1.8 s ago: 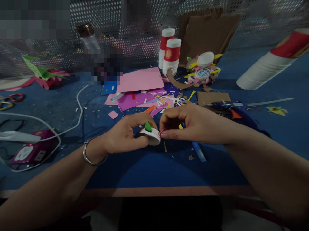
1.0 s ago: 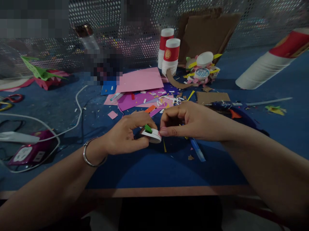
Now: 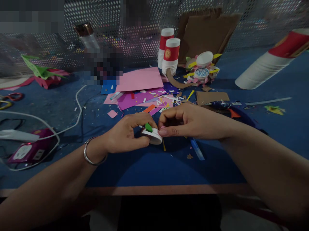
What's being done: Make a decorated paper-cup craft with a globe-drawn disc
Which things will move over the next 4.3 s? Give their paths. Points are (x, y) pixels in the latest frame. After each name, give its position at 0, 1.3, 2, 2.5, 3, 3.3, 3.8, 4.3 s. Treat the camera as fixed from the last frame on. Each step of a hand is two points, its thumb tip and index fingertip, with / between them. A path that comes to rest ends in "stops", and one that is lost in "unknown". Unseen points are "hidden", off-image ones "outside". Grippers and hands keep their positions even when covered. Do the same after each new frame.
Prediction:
white paper-cup disc with green and pink tabs: (152, 135) (151, 121) (149, 115) (153, 120) (150, 125) (149, 118) (150, 114) (151, 121)
left hand: (147, 137)/(154, 136) (155, 127)/(143, 116) (153, 115)/(149, 113) (152, 115)/(146, 109) (157, 128)/(154, 110) (158, 121)/(147, 101) (158, 120)/(149, 105) (153, 119)/(148, 109)
right hand: (157, 140)/(165, 136) (156, 112)/(164, 117) (153, 117)/(162, 117) (155, 120)/(166, 121) (154, 127)/(165, 125) (155, 119)/(161, 113) (152, 130)/(158, 118) (154, 134)/(161, 122)

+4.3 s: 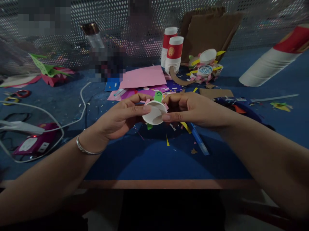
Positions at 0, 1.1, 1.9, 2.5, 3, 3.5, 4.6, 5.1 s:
white paper-cup disc with green and pink tabs: (155, 112) (157, 123) (157, 125) (156, 128) stops
left hand: (157, 109)/(152, 102) (156, 127)/(151, 118) (152, 117)/(149, 118) (155, 123)/(158, 107) (149, 114)/(152, 114) (156, 136)/(158, 120) (154, 137)/(157, 123) (154, 136)/(157, 125)
right hand: (158, 124)/(164, 115) (159, 130)/(164, 124) (165, 113)/(166, 112) (182, 97)/(181, 97) (191, 97)/(190, 100) (196, 97)/(196, 99) (204, 136)/(191, 136) (201, 135)/(194, 139)

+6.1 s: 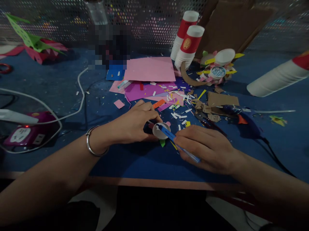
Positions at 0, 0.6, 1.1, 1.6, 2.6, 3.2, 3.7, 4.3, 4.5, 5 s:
blue marker pen: (179, 144) (189, 134) (181, 119) (186, 120) (187, 130) (194, 127) (195, 123) (188, 126) stops
right hand: (181, 148)/(174, 145) (182, 132)/(183, 138) (172, 114)/(176, 120) (179, 117)/(180, 123) (180, 126)/(180, 134) (187, 124)/(188, 131) (187, 122)/(189, 128) (180, 124)/(181, 130) stops

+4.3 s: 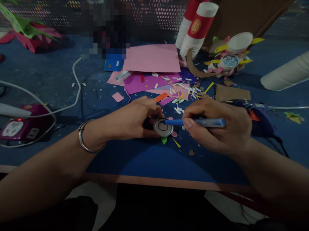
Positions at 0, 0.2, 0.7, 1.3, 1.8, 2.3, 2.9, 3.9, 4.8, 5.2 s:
blue marker pen: (194, 123) (195, 123) (195, 124) (196, 126) (201, 119) (200, 125) (203, 122) (201, 125) (200, 124) (204, 126)
right hand: (184, 119)/(186, 127) (185, 120)/(187, 127) (185, 120)/(188, 129) (187, 125)/(189, 130) (192, 117)/(194, 124) (189, 124)/(193, 129) (191, 120)/(194, 126) (190, 122)/(192, 128) (189, 121)/(192, 128) (194, 123)/(196, 130)

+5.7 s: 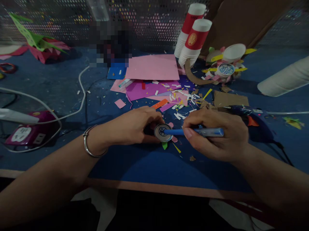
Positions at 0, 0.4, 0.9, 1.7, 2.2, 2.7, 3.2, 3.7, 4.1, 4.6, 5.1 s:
blue marker pen: (193, 132) (199, 132) (202, 132) (201, 128) (199, 134) (190, 134) (191, 137) (190, 134) (194, 131) (201, 125) (199, 127)
right hand: (184, 128)/(187, 136) (189, 128)/(189, 135) (194, 129)/(194, 135) (192, 125)/(193, 130) (189, 127)/(190, 134) (182, 129)/(183, 135) (184, 132)/(184, 138) (181, 130)/(183, 137) (185, 127)/(187, 133) (192, 120)/(193, 127) (192, 121)/(193, 130)

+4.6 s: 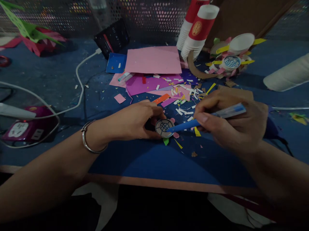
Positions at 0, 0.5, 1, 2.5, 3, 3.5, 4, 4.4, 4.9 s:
blue marker pen: (206, 119) (203, 122) (206, 122) (208, 121) (202, 120) (199, 121) (200, 121) (202, 121) (196, 125)
right hand: (196, 114)/(197, 122) (196, 116)/(197, 125) (197, 118)/(199, 126) (196, 118)/(197, 125) (192, 116)/(193, 123) (190, 119)/(190, 125) (189, 119)/(192, 126) (192, 118)/(193, 126) (187, 122)/(186, 129)

